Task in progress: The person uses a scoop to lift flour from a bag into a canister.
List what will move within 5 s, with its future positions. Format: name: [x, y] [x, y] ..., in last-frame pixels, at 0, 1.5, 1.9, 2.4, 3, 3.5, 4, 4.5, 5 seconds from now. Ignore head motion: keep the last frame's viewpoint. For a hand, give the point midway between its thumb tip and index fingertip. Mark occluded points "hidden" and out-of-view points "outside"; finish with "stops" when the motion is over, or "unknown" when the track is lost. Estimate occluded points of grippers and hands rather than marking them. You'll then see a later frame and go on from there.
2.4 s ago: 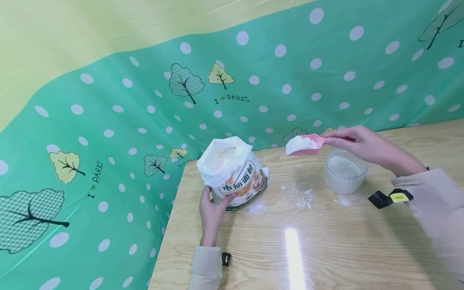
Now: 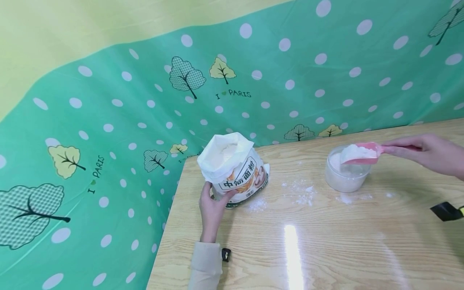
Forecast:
pink plastic scoop: [367, 152] [372, 152] [373, 152] [374, 150] [375, 148] [373, 146] [371, 143] [352, 131] [326, 128]
right hand: [385, 149] [389, 146] [387, 147] [387, 144] [386, 145] [388, 144] [384, 138] [367, 129] [337, 124]

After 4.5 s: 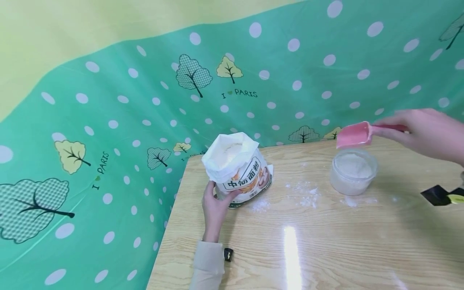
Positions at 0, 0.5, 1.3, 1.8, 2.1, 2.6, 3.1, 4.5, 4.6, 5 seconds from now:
pink plastic scoop: [360, 134] [334, 130] [294, 133] [272, 136] [260, 137] [246, 139] [244, 151] [228, 168] stops
right hand: [375, 132] [346, 127] [300, 130] [278, 134] [265, 134] [249, 136] [248, 151] [233, 171] stops

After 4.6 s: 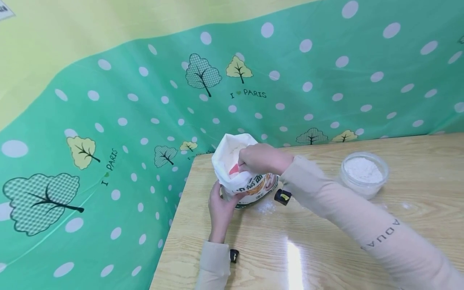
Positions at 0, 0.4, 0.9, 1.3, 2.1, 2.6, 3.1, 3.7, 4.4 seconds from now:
pink plastic scoop: [236, 169] [236, 167] [237, 161] [243, 156] [247, 149] [260, 145] [271, 143] [293, 144] [318, 145]
right hand: [238, 172] [240, 172] [241, 162] [248, 154] [256, 147] [271, 142] [282, 141] [305, 143] [335, 146]

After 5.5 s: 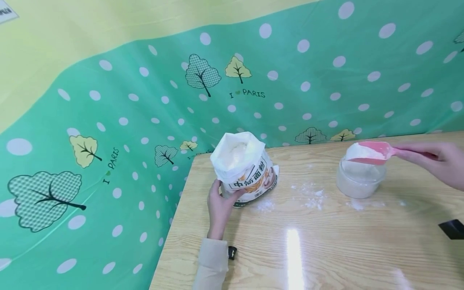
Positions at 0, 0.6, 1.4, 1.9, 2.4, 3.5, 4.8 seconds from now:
pink plastic scoop: [376, 152] [388, 160] [384, 158] [384, 157] [385, 158] [378, 155] [324, 174]
right hand: [398, 150] [410, 156] [405, 157] [400, 156] [402, 158] [394, 154] [334, 181]

